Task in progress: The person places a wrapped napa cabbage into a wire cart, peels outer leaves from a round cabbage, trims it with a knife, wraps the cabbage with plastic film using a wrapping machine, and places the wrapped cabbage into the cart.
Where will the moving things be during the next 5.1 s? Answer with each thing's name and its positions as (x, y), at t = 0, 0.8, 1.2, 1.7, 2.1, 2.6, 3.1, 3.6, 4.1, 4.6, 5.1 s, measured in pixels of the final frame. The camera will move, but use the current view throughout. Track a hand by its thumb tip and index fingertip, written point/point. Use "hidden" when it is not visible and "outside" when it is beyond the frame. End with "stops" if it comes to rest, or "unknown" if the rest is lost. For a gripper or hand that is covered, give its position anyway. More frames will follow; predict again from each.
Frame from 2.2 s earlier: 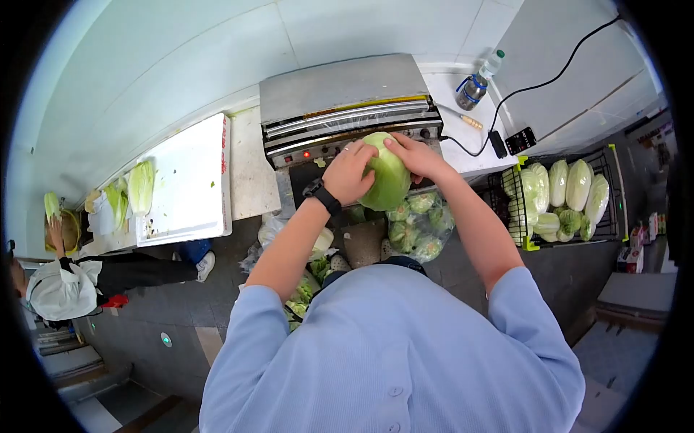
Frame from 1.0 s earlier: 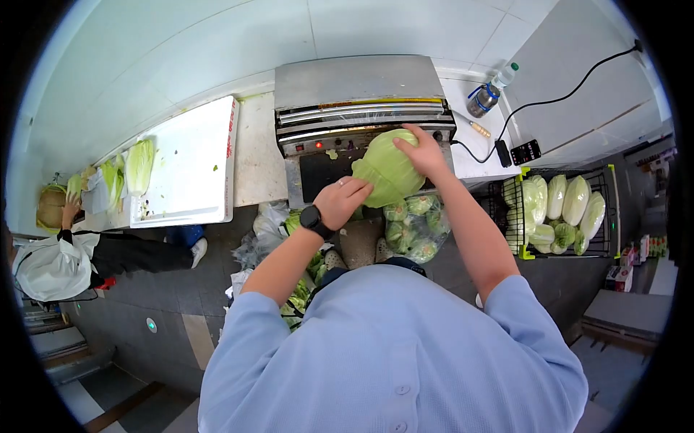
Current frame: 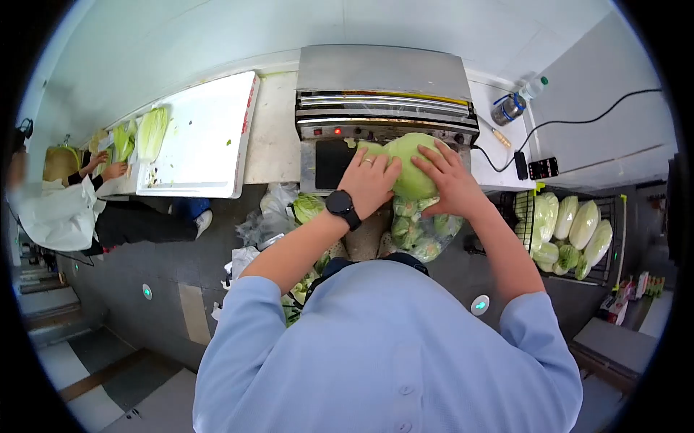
round green cabbage: (413, 166) (422, 162) (428, 147) (424, 149) (417, 155) (422, 161) (429, 161) (408, 156) (404, 160) (387, 161) (379, 160)
large green cabbage leaf: (371, 155) (355, 169) (378, 188) (261, 318) (258, 318) hidden hidden hidden hidden hidden hidden
left hand: (387, 194)/(395, 165) (381, 178)/(380, 171) (371, 208)/(365, 210) (250, 327)/(254, 324) (285, 303)/(281, 304) (404, 172)/(386, 144) (422, 158)/(398, 138) (395, 156)/(404, 118) (391, 157)/(399, 142) (374, 163)/(389, 149) (365, 165)/(368, 157)
right hand: (427, 205)/(416, 158) (430, 193)/(440, 148) (433, 176)/(451, 133) (434, 172)/(445, 132) (431, 184)/(436, 137) (426, 195)/(461, 147) (456, 176)/(457, 168) (435, 173)/(440, 167) (416, 138)/(414, 124) (393, 137)/(399, 119) (376, 132)/(388, 114)

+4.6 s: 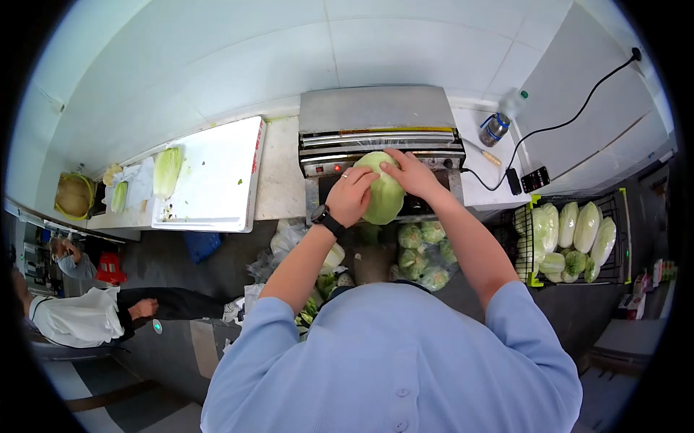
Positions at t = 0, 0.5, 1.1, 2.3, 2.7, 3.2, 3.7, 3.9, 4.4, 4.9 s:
round green cabbage: (378, 187) (372, 187) (379, 186) (396, 178) (399, 177) (400, 174) (401, 172) (400, 175) (385, 184) (386, 184)
long pale cabbage leaf: hidden hidden (348, 196) (360, 236) (358, 242) (393, 234) (273, 346) (269, 356) hidden hidden
left hand: (367, 190)/(378, 176) (359, 193)/(361, 184) (343, 219)/(342, 211) (342, 262)/(345, 254) (352, 249)/(338, 240) (380, 241)/(380, 239) (267, 351)/(261, 355) (267, 353)/(257, 357) (372, 219)/(378, 196) (385, 216)/(390, 201)
right hand: (382, 166)/(388, 151) (367, 163)/(378, 148) (374, 164)/(388, 147) (398, 154)/(410, 142) (405, 151)/(411, 144) (407, 151)/(416, 143) (404, 151)/(413, 145) (404, 157)/(410, 153) (388, 166)/(410, 156) (389, 167)/(415, 161)

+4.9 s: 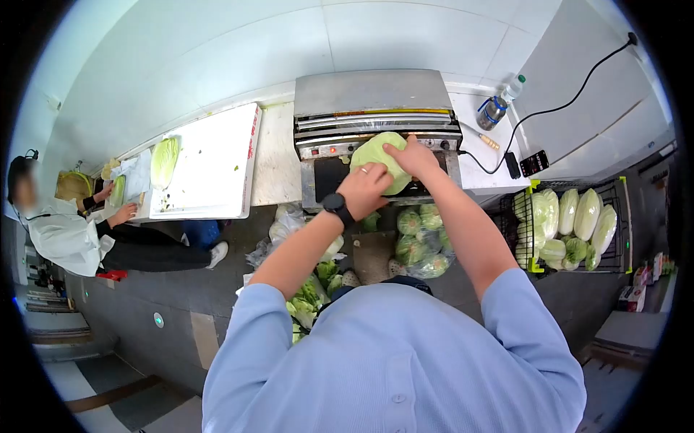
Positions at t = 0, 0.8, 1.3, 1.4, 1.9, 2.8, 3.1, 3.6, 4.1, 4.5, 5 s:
round green cabbage: (382, 163) (383, 164) (383, 170) (382, 170) (381, 169) (394, 164) (394, 166) (416, 160) (420, 159) (436, 159) (424, 158)
pale green cabbage leaf: hidden hidden hidden hidden hidden (357, 183) (351, 174) (374, 152) (363, 162) (305, 255) hidden
left hand: (381, 196)/(385, 179) (369, 207)/(373, 202) (321, 234)/(322, 231) (303, 256)/(303, 251) (331, 233)/(332, 213) (349, 204)/(354, 200) (360, 199)/(364, 183) (388, 172)/(388, 155) (393, 174)/(389, 174) (308, 261)/(301, 265) (356, 254)/(345, 239)
right hand: (385, 147)/(411, 141) (386, 153)/(411, 146) (388, 157)/(412, 147) (388, 157)/(411, 146) (384, 152)/(405, 144) (404, 150)/(421, 138) (390, 170)/(405, 138) (400, 167)/(414, 131) (411, 161)/(423, 130) (443, 145)/(448, 129) (430, 141)/(422, 124)

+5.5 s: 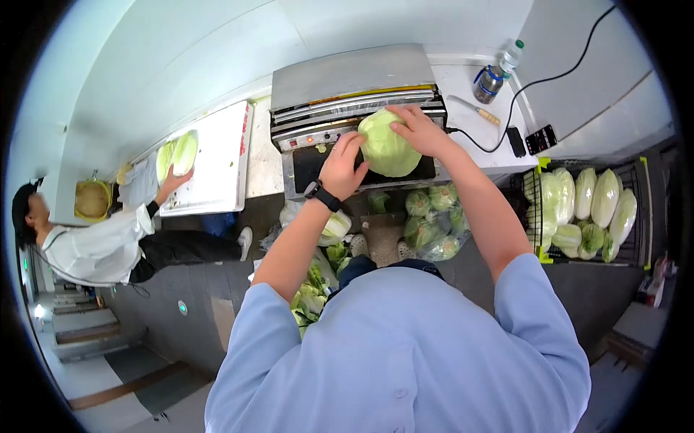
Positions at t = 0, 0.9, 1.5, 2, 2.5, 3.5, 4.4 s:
round green cabbage: (389, 143) (381, 144) (387, 147) (378, 146) (381, 158) (387, 149) (382, 149)
left hand: (365, 162)/(365, 140) (359, 144)/(353, 140) (369, 149)/(366, 133) (359, 151)/(357, 138) (373, 153)/(371, 147) (373, 168)/(380, 157) (345, 243)/(351, 237)
right hand: (393, 126)/(389, 108) (388, 131)/(387, 112) (394, 125)/(389, 112) (385, 130)/(376, 110) (393, 132)/(387, 117) (388, 141)/(392, 115) (384, 140)/(395, 116)

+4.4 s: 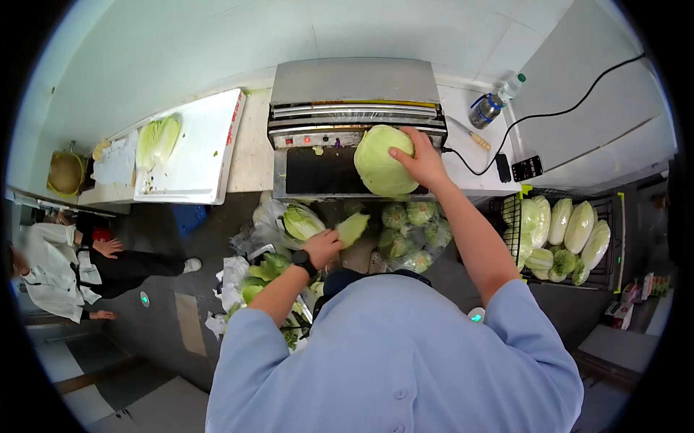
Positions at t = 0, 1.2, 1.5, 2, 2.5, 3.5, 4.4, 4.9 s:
round green cabbage: (387, 160) (393, 164) (391, 167) (386, 170) (386, 170) (398, 169) (393, 165) (400, 166)
left hand: (333, 250)/(339, 245) (373, 165)/(372, 143) (368, 165)/(368, 144) (367, 169)/(369, 146) (356, 167)/(358, 153) (263, 234)/(263, 233) (360, 179)/(368, 173) (368, 189)/(374, 184)
right hand: (391, 151)/(403, 129) (394, 178)/(416, 142) (394, 184)/(414, 147) (389, 189)/(407, 149) (388, 190)/(407, 150) (404, 184)/(423, 151) (395, 175)/(411, 136) (407, 174)/(420, 139)

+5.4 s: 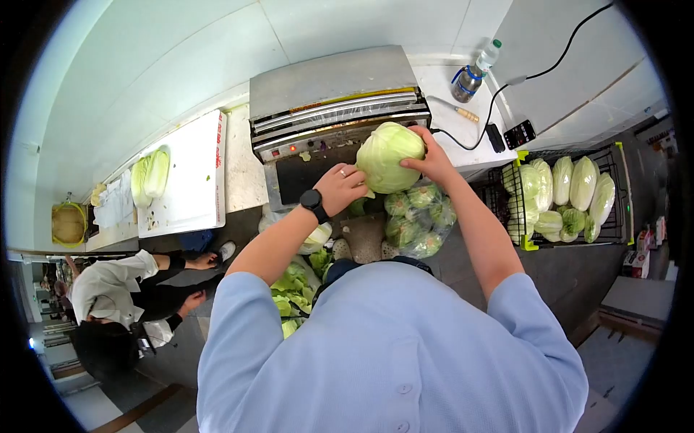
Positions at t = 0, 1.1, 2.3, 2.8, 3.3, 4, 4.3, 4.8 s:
round green cabbage: (390, 158) (397, 150) (419, 163) (417, 163) (421, 157) (393, 156) (406, 156) (419, 154)
small pale cabbage leaf: (367, 191) (358, 169) (387, 162) (374, 167) (363, 172) hidden hidden hidden
left hand: (356, 191)/(360, 187) (351, 165)/(361, 156) (390, 175)/(382, 155) (385, 165)/(385, 159) (366, 176)/(357, 174) (304, 286)/(290, 278) (386, 193)/(363, 161) (401, 177)/(386, 137)
right hand: (400, 163)/(408, 129) (374, 151)/(386, 128) (414, 169)/(419, 141) (412, 174)/(418, 146) (418, 162)/(433, 137) (397, 160)/(391, 124) (412, 161)/(413, 123) (428, 164)/(435, 126)

